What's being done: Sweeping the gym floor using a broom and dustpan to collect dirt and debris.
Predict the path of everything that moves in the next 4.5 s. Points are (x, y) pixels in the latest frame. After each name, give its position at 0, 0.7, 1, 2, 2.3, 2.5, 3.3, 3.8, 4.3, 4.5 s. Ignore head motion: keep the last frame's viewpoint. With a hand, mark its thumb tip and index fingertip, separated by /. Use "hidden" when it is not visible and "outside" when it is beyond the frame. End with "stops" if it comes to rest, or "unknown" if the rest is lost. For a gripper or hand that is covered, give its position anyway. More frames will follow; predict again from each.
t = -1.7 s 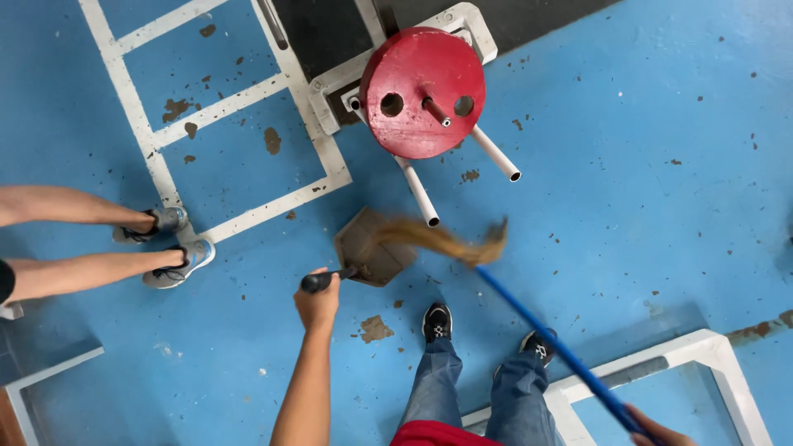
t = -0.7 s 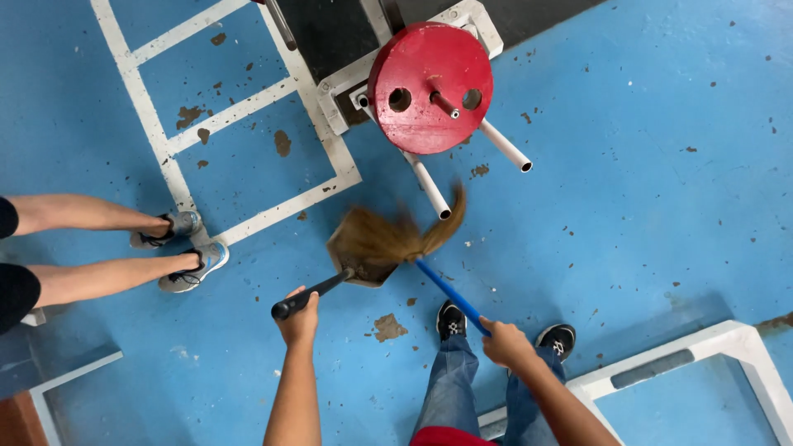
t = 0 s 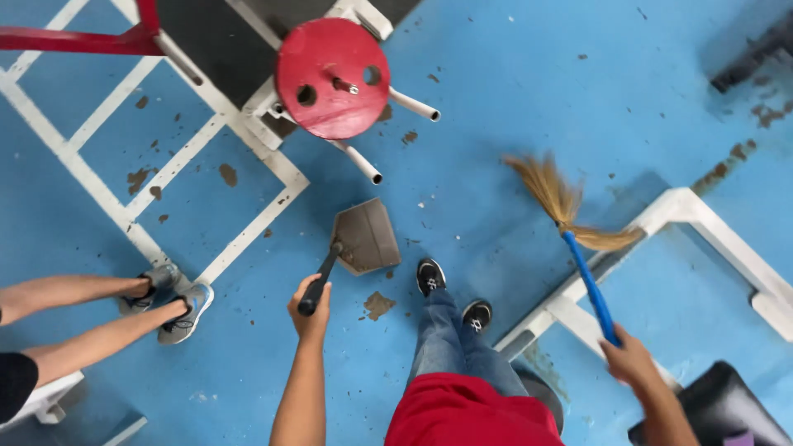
straw broom with blue handle: (575, 250) (498, 274) (514, 283) (394, 369) (360, 377) (267, 357) (242, 390) (137, 317) (319, 297) (314, 329)
gray dustpan with long black handle: (356, 245) (326, 208) (273, 210) (213, 246) (172, 266) (159, 275) (134, 274) (121, 196) (157, 206) (208, 222)
left hand: (327, 288)/(319, 279) (227, 235)/(219, 224) (208, 231)/(202, 224) (131, 258)/(130, 247) (133, 282)/(128, 270) (122, 288)/(119, 276) outside outside outside outside
right hand: (600, 343)/(605, 331) (571, 421)/(574, 409) (505, 356)/(499, 363) outside outside/(324, 442) (234, 419)/(249, 410) outside (164, 378)/(168, 371) (306, 385)/(316, 377) outside/(317, 433)

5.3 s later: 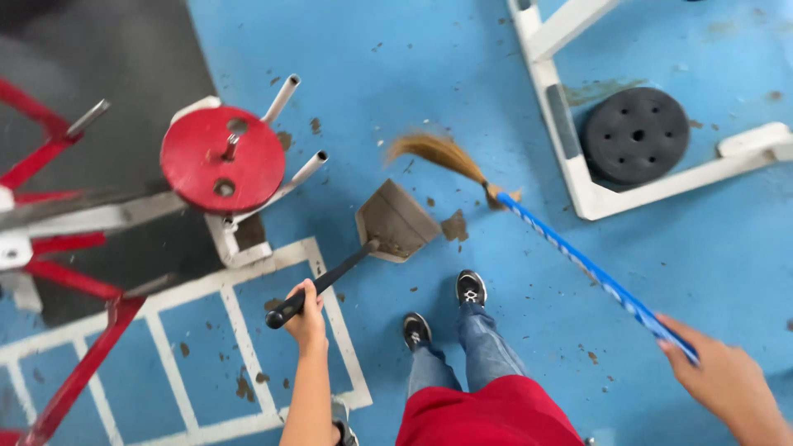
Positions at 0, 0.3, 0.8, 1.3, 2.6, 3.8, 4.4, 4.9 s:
straw broom with blue handle: (545, 233) (657, 360) (531, 267) (592, 309) (546, 63) (491, 44) (417, 104) (522, 26)
gray dustpan with long black handle: (387, 232) (415, 209) (425, 182) (417, 138) outside outside outside outside
left hand: (306, 283)/(307, 284) (332, 236)/(330, 239) (353, 185)/(348, 184) (345, 131)/(339, 127) outside outside outside outside
right hand: (659, 340)/(666, 324) outside (518, 324)/(519, 325) (599, 422)/(599, 422) (556, 139)/(564, 145) (571, 109)/(570, 115) (493, 122)/(490, 122) (605, 107)/(614, 102)

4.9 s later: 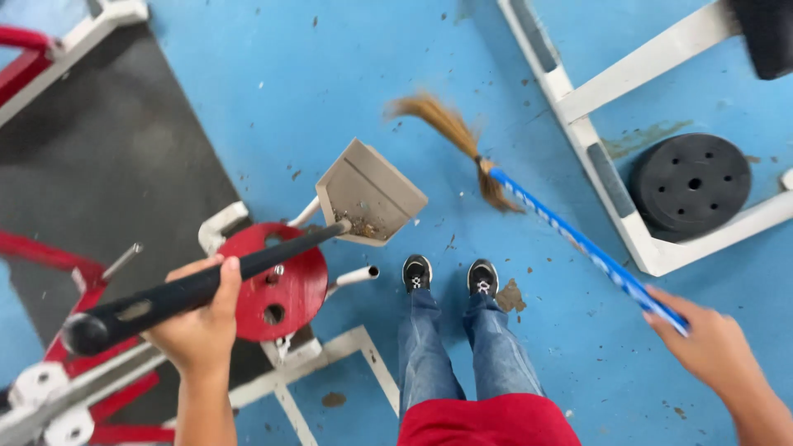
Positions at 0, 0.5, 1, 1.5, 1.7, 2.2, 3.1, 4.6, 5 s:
straw broom with blue handle: (539, 208) (674, 379) (551, 250) (622, 312) (617, 296) (540, 30) (513, 20) outside outside
gray dustpan with long black handle: (358, 208) (426, 158) (397, 125) (404, 38) outside outside outside outside outside
left hand: (230, 264)/(215, 262) (316, 166)/(301, 164) (321, 133)/(312, 124) (304, 2)/outside outside outside outside outside outside
right hand: (649, 320)/(655, 302) outside (546, 335)/(544, 339) (620, 441)/outside (599, 349)/(592, 364) (524, 108)/(528, 115) (457, 92)/(466, 97) (462, 31)/(485, 26) (443, 37)/(459, 49)

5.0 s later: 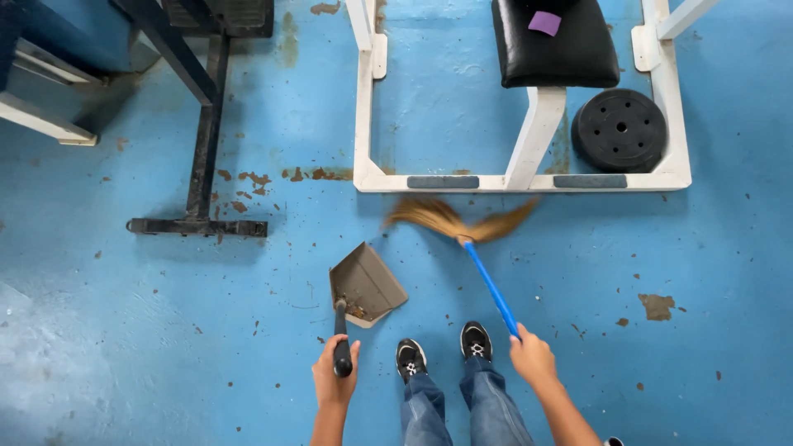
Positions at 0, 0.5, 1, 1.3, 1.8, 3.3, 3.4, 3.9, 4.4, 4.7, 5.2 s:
straw broom with blue handle: (473, 255) (598, 285) (564, 303) (634, 326) (620, 303) (474, 330) (458, 339) (558, 287) (462, 389) (547, 328) (524, 358)
gray dustpan with long black handle: (361, 292) (374, 289) (400, 271) (407, 274) (416, 268) (395, 273) (390, 279) (380, 312) (373, 336) (380, 345) (336, 413)
left hand: (357, 346)/(345, 341) (319, 326)/(313, 321) (367, 311)/(359, 303) (360, 311)/(359, 298) (377, 305)/(378, 294) (381, 313)/(374, 300) (374, 317)/(367, 305) (331, 359)/(325, 351) (355, 383)/(345, 374) (348, 420)/(337, 410) outside
right hand: (517, 343)/(521, 328) (659, 422)/(668, 416) (614, 403)/(618, 392) outside (636, 370)/(646, 365) (531, 425)/(524, 416) (550, 441)/(536, 426) (620, 401)/(624, 382) outside outside/(703, 416) (560, 424)/(560, 419)

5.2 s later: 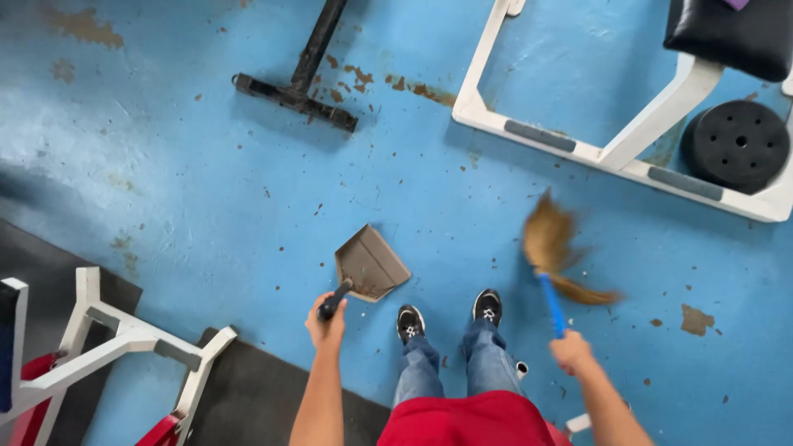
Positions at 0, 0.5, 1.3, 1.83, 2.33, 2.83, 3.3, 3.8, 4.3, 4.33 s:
straw broom with blue handle: (545, 282) (467, 297) (391, 210) (427, 86) (338, 192) (384, 102) (263, 223) (326, 195) (385, 168) (381, 167)
gray dustpan with long black handle: (364, 270) (335, 264) (308, 213) (294, 200) (279, 205) (212, 244) (166, 253) (117, 185) (71, 93) (69, 85)
left hand: (342, 306)/(333, 297) (296, 303)/(289, 296) (280, 250)/(271, 250) (280, 243)/(272, 244) (270, 249)/(260, 253) (183, 302)/(175, 303) (162, 284)/(153, 289) (73, 228)/(67, 225) (7, 124)/outside (5, 115)/outside
right hand: (558, 343)/(558, 341) (591, 391)/(582, 370) (459, 239)/(456, 232) (509, 111)/(510, 101) (419, 162)/(416, 162) (455, 110)/(458, 113) (330, 232)/(330, 233) unknown

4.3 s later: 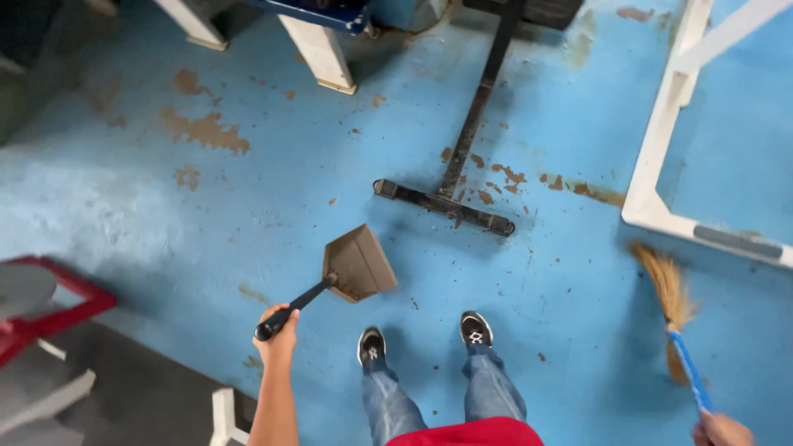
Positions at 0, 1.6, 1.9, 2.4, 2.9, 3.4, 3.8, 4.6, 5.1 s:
straw broom with blue handle: (675, 337) (380, 242) (419, 152) (435, 12) (440, 19) outside (445, 17) (441, 3) (401, 31)
gray dustpan with long black handle: (351, 270) (295, 191) (290, 165) (291, 161) (294, 132) (293, 61) (304, 69) stops
left hand: (295, 315)/(287, 310) (262, 207)/(255, 201) (238, 186)/(233, 189) (255, 206)/(249, 214) (237, 199)/(230, 199) (258, 97)/(254, 96) (261, 104)/(256, 105) (264, 106)/(260, 104) (267, 103)/(263, 103)
right hand: (705, 407)/(696, 420) (428, 351)/(433, 335) (474, 267)/(483, 251) (475, 61)/(482, 50) (467, 71)/(467, 61) (510, 27)/(519, 25) (502, 37)/(502, 33) (502, 26)/(505, 17) (450, 60)/(447, 56)

